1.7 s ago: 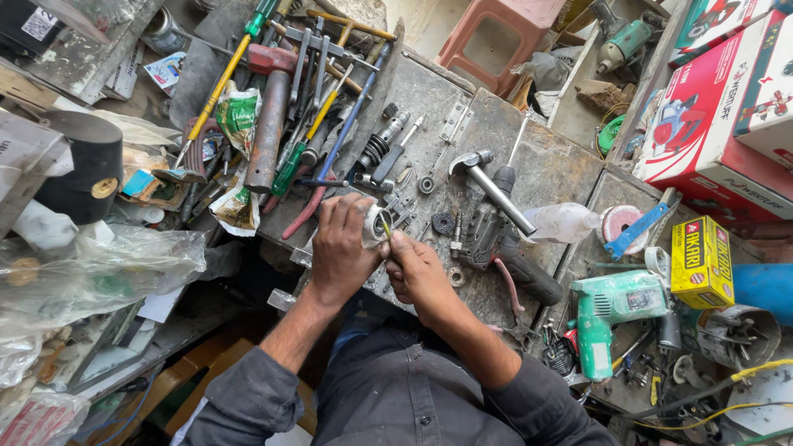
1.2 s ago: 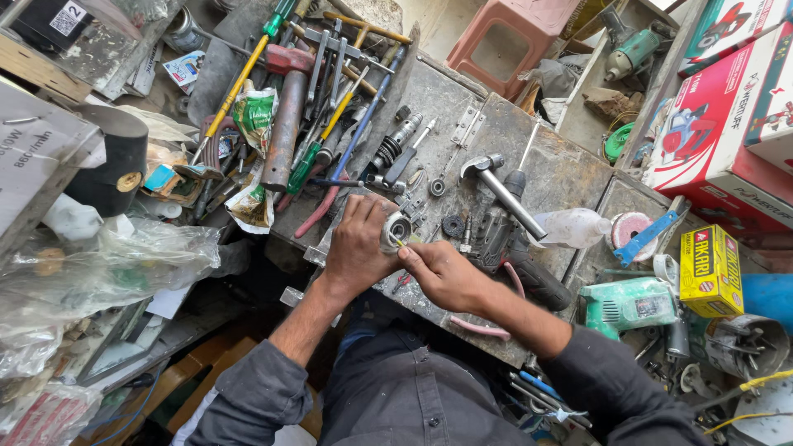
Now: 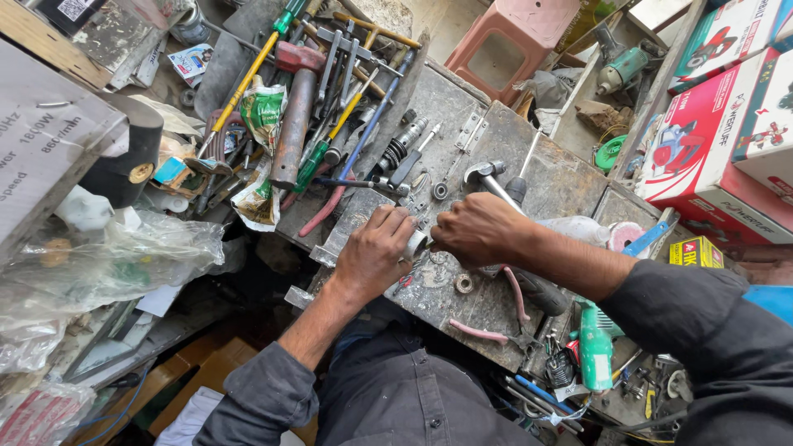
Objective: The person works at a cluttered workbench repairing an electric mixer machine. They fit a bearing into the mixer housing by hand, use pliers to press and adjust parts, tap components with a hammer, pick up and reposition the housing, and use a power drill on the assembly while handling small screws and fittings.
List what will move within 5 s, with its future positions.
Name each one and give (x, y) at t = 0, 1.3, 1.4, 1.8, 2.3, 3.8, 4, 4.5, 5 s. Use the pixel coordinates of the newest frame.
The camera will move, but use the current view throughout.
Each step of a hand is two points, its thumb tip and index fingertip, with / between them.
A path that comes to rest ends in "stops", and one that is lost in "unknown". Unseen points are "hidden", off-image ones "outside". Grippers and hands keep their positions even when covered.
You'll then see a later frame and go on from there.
white metal gear housing: (414, 243) (353, 215) (351, 213) (374, 207) (385, 237) (393, 236) (405, 237) (400, 238) (390, 239)
small yellow screwdriver: hidden (460, 292) (456, 297) (444, 281) hidden hidden hidden hidden (471, 304)
left hand: (404, 256)/(413, 220) (388, 239)/(394, 210) (385, 239)/(387, 212) (389, 235)/(396, 218) (408, 252)/(391, 216) (419, 255)/(404, 215) (422, 259)/(412, 214) (417, 261)/(414, 214) (400, 239)/(406, 216)
right hand: (442, 248)/(459, 236) (448, 300)/(456, 286) (442, 301)/(451, 286) (440, 298)/(440, 286) (442, 273)/(445, 263) (440, 256)/(441, 248) (425, 255)/(425, 242) (419, 259)/(415, 238) (410, 252)/(412, 230)

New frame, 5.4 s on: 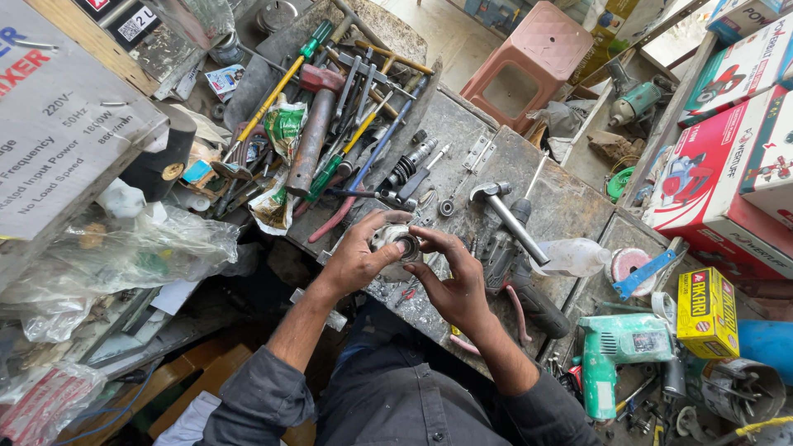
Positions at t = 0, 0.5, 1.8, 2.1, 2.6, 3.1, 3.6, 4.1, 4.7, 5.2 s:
pink-handled pliers: (514, 331) (514, 331) (555, 359) (628, 342) (566, 347) (548, 355) (509, 332) (523, 321) (528, 284) (486, 261)
right hand: (406, 268)/(417, 231) (408, 268)/(412, 239) (556, 359)/(560, 340) (685, 377)/(683, 336) (554, 350)/(543, 341) (539, 346)/(514, 332) (500, 352)/(486, 328) (512, 325)/(514, 288) (536, 309)/(556, 240) (492, 279)/(508, 214)

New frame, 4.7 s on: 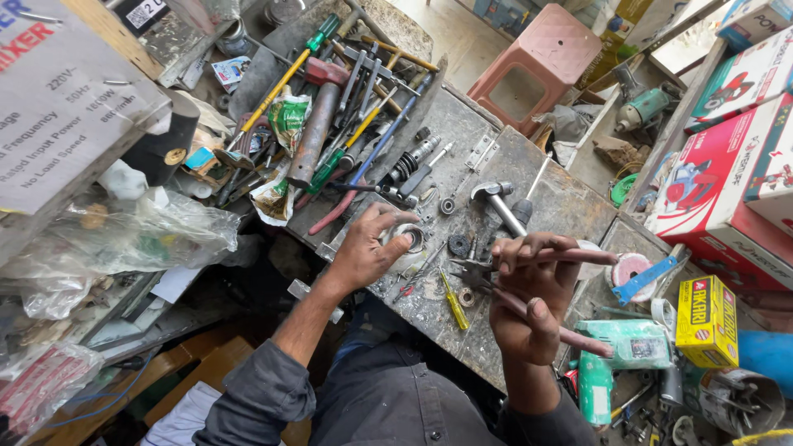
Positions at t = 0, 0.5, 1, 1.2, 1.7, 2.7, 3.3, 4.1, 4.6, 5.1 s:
white metal gear housing: (406, 244) (404, 246) (405, 246) (404, 247) (402, 248) (402, 247) (398, 238) (399, 243) (379, 231) (389, 226)
pink-handled pliers: (527, 282) (417, 249) (408, 248) (401, 251) (367, 258) (295, 268) (460, 252) (510, 338) (505, 349) (505, 349)
left hand: (412, 240)/(416, 218) (416, 243)/(420, 223) (417, 243)/(421, 223) (418, 243)/(422, 224) (414, 244)/(420, 224) (415, 242)/(419, 219) (400, 230)/(412, 215) (381, 221)/(404, 215) (371, 209)/(380, 194) (388, 212)/(392, 198)
right hand: (534, 308)/(557, 240) (490, 275)/(509, 212) (488, 272)/(509, 208) (487, 270)/(509, 207) (471, 281)/(494, 228) (448, 265)/(479, 234) (520, 288)/(569, 213) (459, 365)/(512, 305) (460, 300)/(468, 283) (423, 253)/(438, 245)

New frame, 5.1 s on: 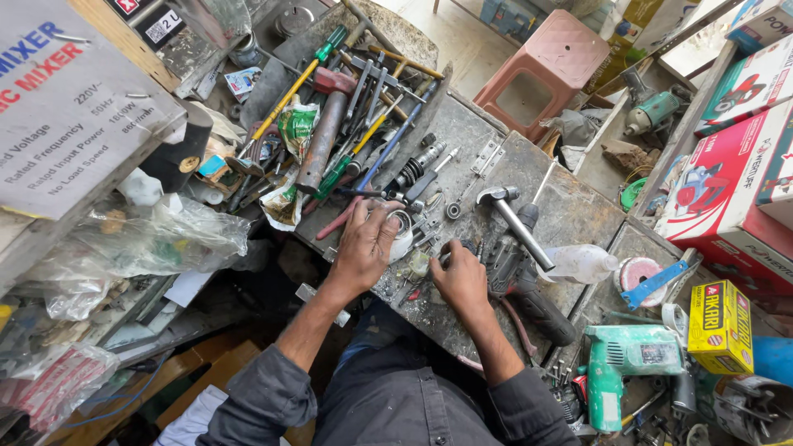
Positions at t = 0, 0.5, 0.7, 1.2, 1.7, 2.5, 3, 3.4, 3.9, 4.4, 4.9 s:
steel claw hammer: (512, 221) (512, 221) (512, 221) (512, 221) (512, 221) (504, 213) (511, 199) (450, 188) (417, 186) (442, 190) (457, 185)
thin metal punch: (419, 281) (439, 280) (442, 284) (462, 242) (414, 223) (365, 200) (373, 200) (375, 200) (375, 207) (359, 196) (371, 205)
left hand: (394, 217)/(399, 204) (376, 211)/(373, 196) (394, 242)/(372, 202) (396, 235)/(370, 206) (409, 233)/(410, 218) (379, 207)/(373, 199) (376, 209)/(373, 180) (379, 210)/(378, 186) (379, 210)/(379, 186) (373, 206)/(369, 189) (374, 210)/(371, 186)
right hand: (430, 258)/(445, 250) (433, 262)/(446, 244) (440, 266)/(447, 258) (476, 248)/(480, 237) (417, 237)/(416, 211) (498, 225)/(511, 204) (508, 214)/(515, 196) (471, 225)/(463, 183) (442, 220)/(427, 175) (459, 225)/(454, 184) (470, 215)/(463, 170)

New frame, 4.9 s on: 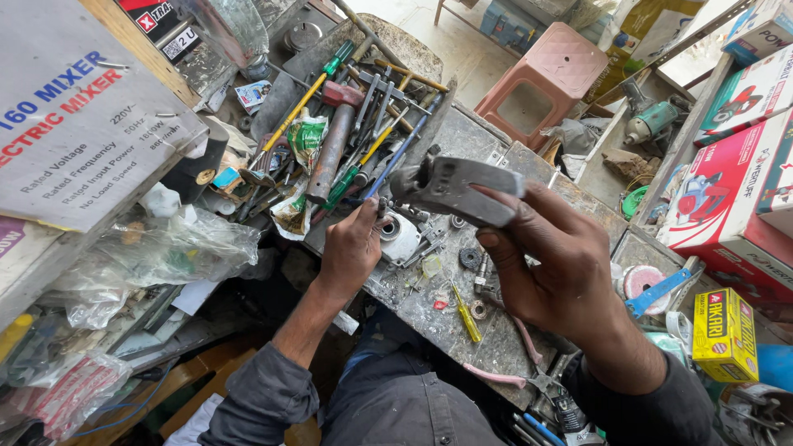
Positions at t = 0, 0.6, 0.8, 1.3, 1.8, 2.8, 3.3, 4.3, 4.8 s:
steel claw hammer: (468, 198) (451, 206) (450, 209) (418, 199) (468, 201) (447, 202) (455, 207) (480, 192) (498, 195)
thin metal punch: (379, 216) (376, 213) (377, 211) (382, 208) (387, 205) (390, 207) (391, 214) (373, 209) (394, 231)
left hand: (381, 220)/(378, 196) (378, 227)/(379, 212) (380, 226)/(382, 212) (380, 229)/(387, 207) (396, 215)/(392, 209) (394, 223)/(390, 206) (386, 230)/(388, 208) (383, 223)/(379, 209) (404, 257)/(400, 252)
right hand: (480, 226)/(473, 184) (468, 238)/(459, 196) (470, 244)/(462, 203) (442, 230)/(431, 188) (487, 231)/(482, 192) (473, 233)/(467, 195) (477, 239)/(474, 202) (491, 221)/(498, 201) (498, 206)/(506, 174)

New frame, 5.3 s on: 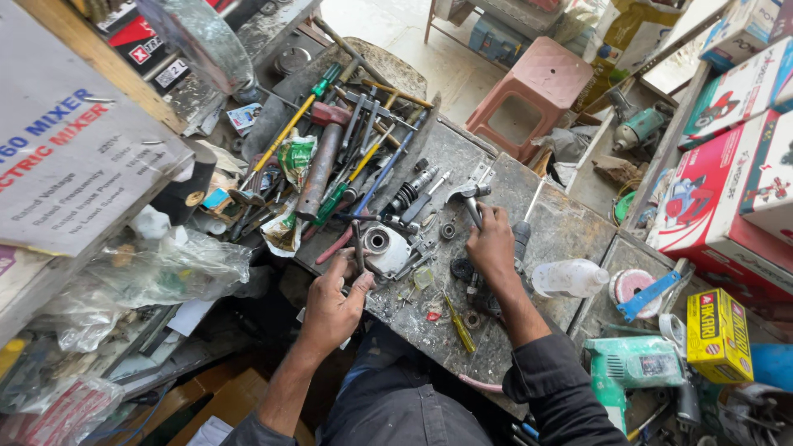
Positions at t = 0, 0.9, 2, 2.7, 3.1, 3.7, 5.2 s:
white metal gear housing: (384, 249) (384, 249) (384, 249) (384, 249) (388, 248) (407, 257) (383, 269)
thin metal punch: (359, 249) (418, 288) (468, 322) (457, 273) (441, 295) stops
small greenish stone piece: (424, 278) hidden (460, 300) (465, 273) (468, 259) stops
left hand: (371, 274)/(367, 251) (413, 306)/(413, 290) (431, 315)/(450, 306) (443, 293)/(442, 280) (401, 256)/(366, 223) (396, 262)/(377, 240) (376, 295)/(395, 256)
right hand: (471, 221)/(478, 194) (420, 289)/(432, 264) (474, 296)/(458, 291) (468, 267)/(473, 254) (473, 286)/(477, 272) (499, 305)/(503, 293) (466, 296)/(471, 285)

